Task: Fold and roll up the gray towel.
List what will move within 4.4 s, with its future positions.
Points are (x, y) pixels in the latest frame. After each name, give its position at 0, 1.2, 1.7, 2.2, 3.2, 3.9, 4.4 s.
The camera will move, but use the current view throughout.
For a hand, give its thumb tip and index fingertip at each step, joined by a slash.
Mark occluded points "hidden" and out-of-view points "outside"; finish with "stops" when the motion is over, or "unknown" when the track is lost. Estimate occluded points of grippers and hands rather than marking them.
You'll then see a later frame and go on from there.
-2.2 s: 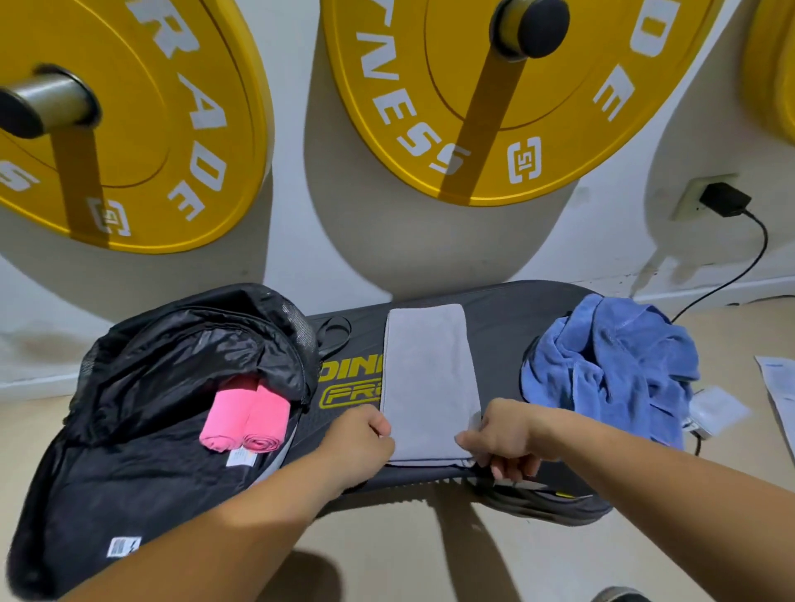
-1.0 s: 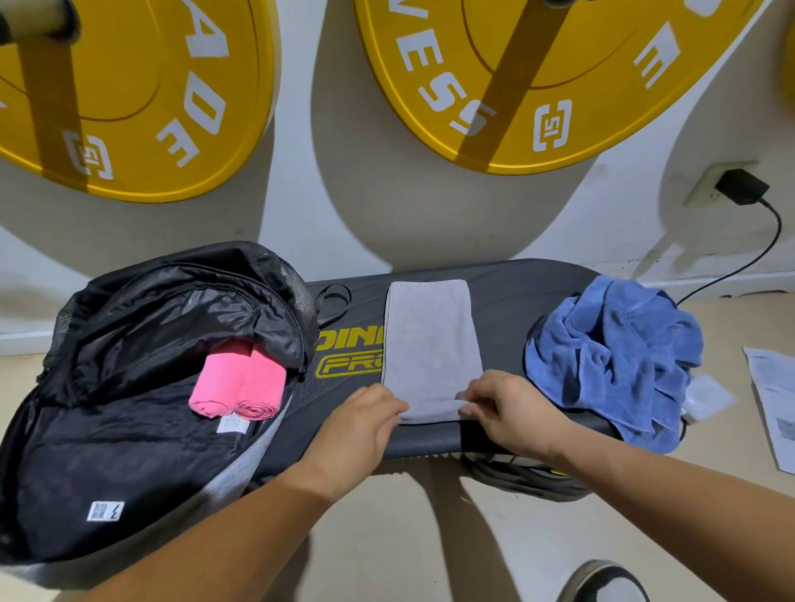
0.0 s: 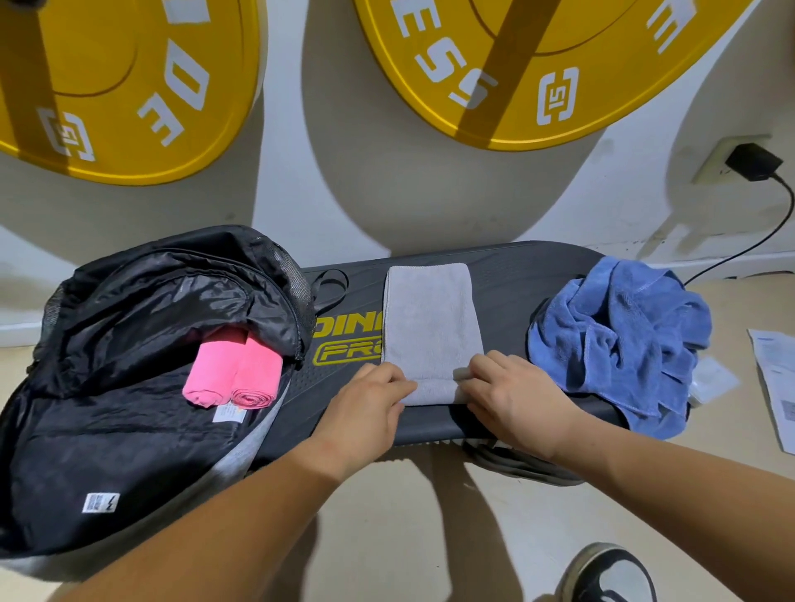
gray towel: (431, 338) (420, 342) (417, 355) (416, 347) (421, 365) (425, 387) (425, 382)
left hand: (400, 401)/(414, 392) (383, 408)/(405, 389) (385, 392)/(398, 382) (376, 394)/(391, 392) (395, 392)/(399, 387) (393, 382)/(395, 381) (393, 376)/(389, 349)
right hand: (480, 402)/(471, 395) (472, 392)/(466, 384) (460, 376)/(460, 378) (449, 352)/(463, 359) (452, 361)/(465, 359) (452, 367)/(464, 370) (451, 345)/(463, 360)

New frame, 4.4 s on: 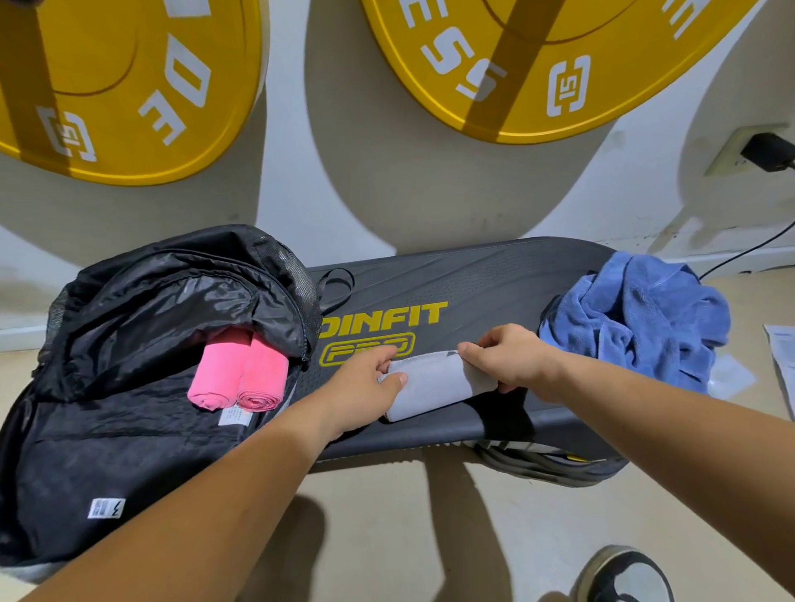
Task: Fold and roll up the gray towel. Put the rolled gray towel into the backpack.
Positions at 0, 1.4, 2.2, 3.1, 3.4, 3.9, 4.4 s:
gray towel: (435, 382) (443, 402) (225, 352) (132, 404) (171, 389) (159, 389) (159, 389)
blue towel: (634, 318) (634, 318) (634, 318) (634, 318) (634, 318) (634, 318) (672, 328)
left hand: (401, 376)/(397, 349) (425, 415)/(430, 382) (190, 373)/(198, 346) (112, 415)/(103, 447) (159, 391)/(165, 396) (307, 313)/(325, 323) (462, 355)/(471, 372)
right hand: (460, 344)/(473, 359) (459, 414)/(442, 376) (288, 317)/(279, 312) (193, 308)/(219, 310) (202, 333)/(220, 319) (345, 298)/(361, 295) (575, 359)/(607, 356)

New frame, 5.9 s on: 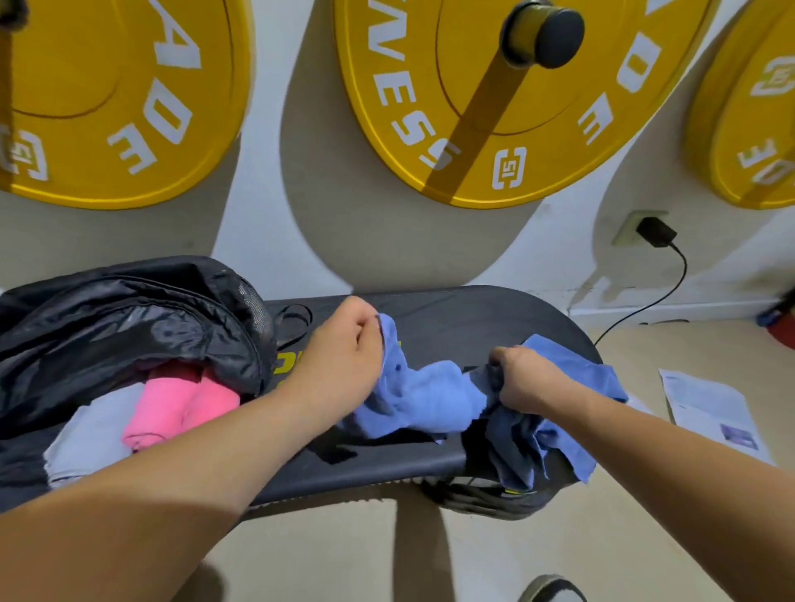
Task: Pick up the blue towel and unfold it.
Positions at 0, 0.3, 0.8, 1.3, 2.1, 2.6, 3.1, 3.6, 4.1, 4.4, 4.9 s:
blue towel: (420, 395) (409, 381) hidden hidden hidden (170, 565) (304, 469) (158, 583) (184, 562) hidden (208, 570)
left hand: (370, 326)/(376, 341) (350, 317)/(340, 323) (334, 301)/(336, 320) (315, 314)/(289, 352) (312, 398)/(305, 409) (347, 425)/(328, 402) (306, 379)/(279, 384) (357, 391)/(342, 416) (345, 364)/(353, 382) (341, 357)/(358, 362) (348, 376)/(381, 377)
right hand: (505, 390)/(502, 380) (547, 352)/(537, 342) (340, 337)/(338, 352) (392, 272)/(418, 317) (390, 351)/(396, 325) (365, 369)/(371, 383) (488, 349)/(495, 368) (373, 392)/(367, 369) (386, 392)/(356, 370) (376, 356)/(376, 369) (363, 363)/(355, 354)

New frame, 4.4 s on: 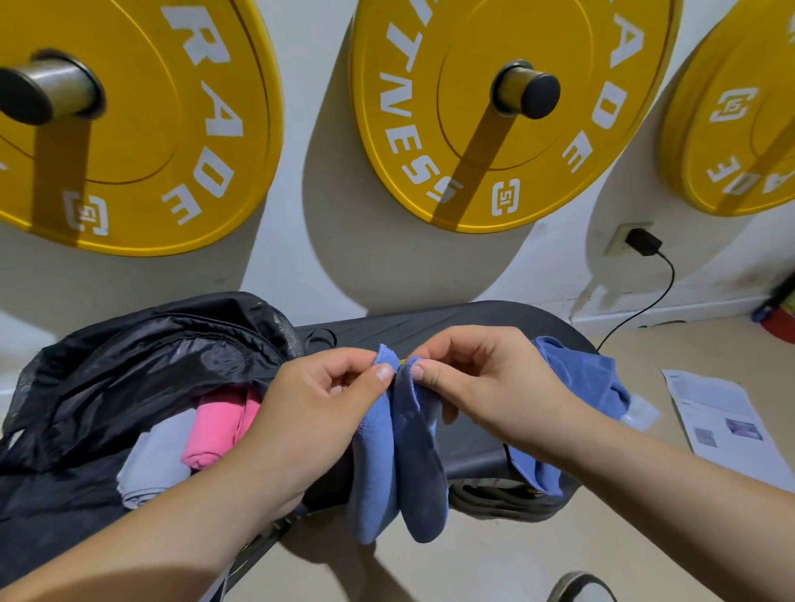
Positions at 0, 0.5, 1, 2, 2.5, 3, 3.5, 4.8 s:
blue towel: (397, 449) (399, 459) (399, 460) (370, 424) (398, 411) (392, 426) (390, 426) (393, 417)
left hand: (386, 369)/(400, 373) (394, 385)/(422, 383) (410, 383)/(414, 389) (274, 305)/(286, 322) (266, 328)/(281, 328) (272, 337)/(288, 335) (267, 341)/(284, 340) (266, 330)/(282, 327)
right hand: (416, 366)/(417, 377) (407, 373)/(399, 366) (401, 380)/(397, 371) (455, 416)/(502, 420) (503, 348)/(524, 356) (527, 381)/(546, 377) (536, 380)/(520, 373) (535, 350)/(520, 337)

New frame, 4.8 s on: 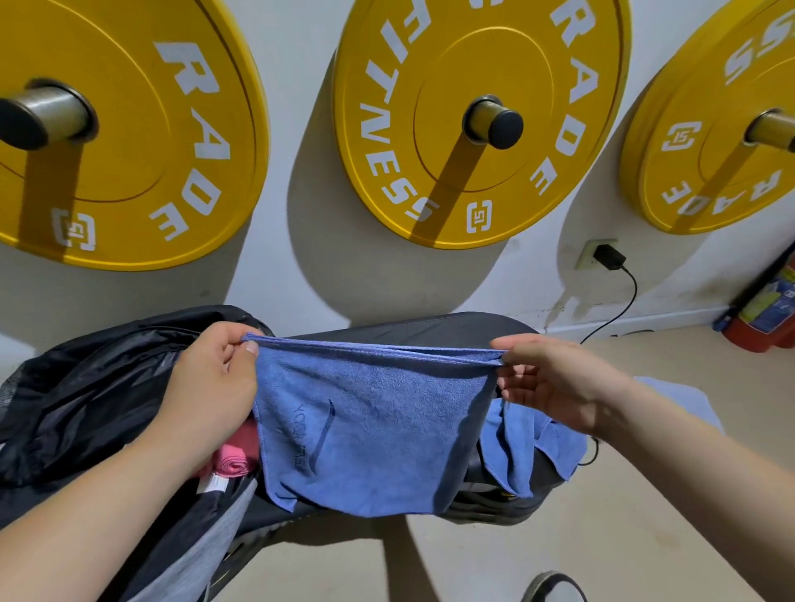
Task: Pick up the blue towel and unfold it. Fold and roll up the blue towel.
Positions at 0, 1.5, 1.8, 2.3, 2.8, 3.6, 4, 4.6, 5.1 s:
blue towel: (370, 425) (383, 304) (383, 399) (384, 442) (381, 425) (385, 431) (393, 386) (402, 384) (385, 402)
left hand: (251, 344)/(266, 341) (256, 305)/(270, 298) (277, 427)/(290, 428) (278, 430)/(286, 439) (281, 390)/(292, 389) (321, 408)/(322, 401) (349, 316)/(361, 300) (402, 430)/(370, 392) (367, 474)/(360, 464)
right hand: (501, 361)/(488, 348) (491, 305)/(500, 310) (480, 434)/(487, 429) (494, 437)/(505, 449) (452, 377)/(463, 385) (435, 395)/(439, 389) (446, 412)/(452, 410) (445, 409)/(456, 406) (400, 448)/(415, 442)

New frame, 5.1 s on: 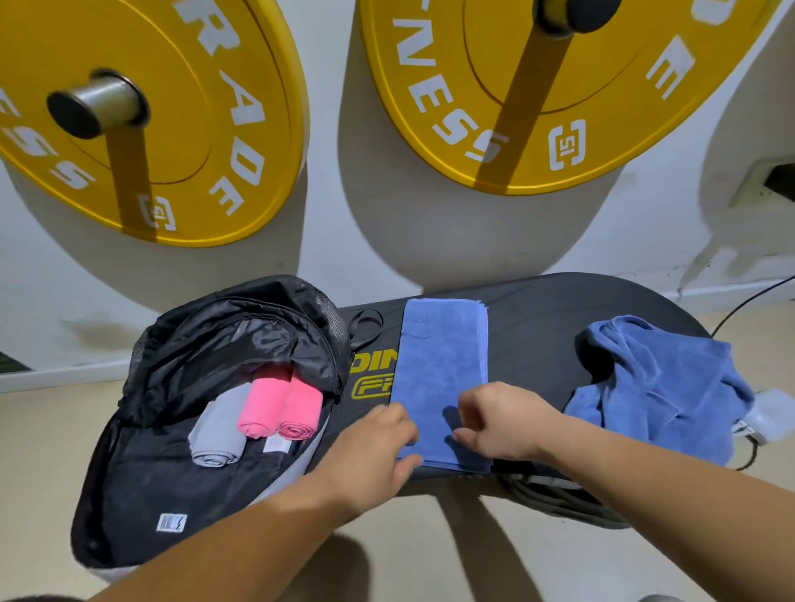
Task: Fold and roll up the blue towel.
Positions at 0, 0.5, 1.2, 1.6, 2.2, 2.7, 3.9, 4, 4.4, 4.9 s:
blue towel: (441, 379) (438, 371) (436, 384) (436, 381) (432, 382) (431, 379) (424, 389) (422, 387) (425, 396) (425, 402)
left hand: (418, 456)/(412, 444) (409, 439)/(409, 444) (406, 438)/(403, 442) (407, 461)/(408, 466) (399, 439)/(418, 433) (396, 422)/(400, 413) (400, 446)/(405, 448) (411, 453)/(410, 448) (397, 437)/(406, 426) (401, 444)/(407, 442)
right hand: (456, 432)/(475, 426) (458, 470)/(454, 446) (469, 426)/(477, 430) (480, 463)/(481, 455) (477, 422)/(473, 415) (475, 402)/(491, 401) (461, 403)/(470, 406) (454, 427)/(473, 420) (457, 412)/(457, 399) (446, 403)/(462, 399)

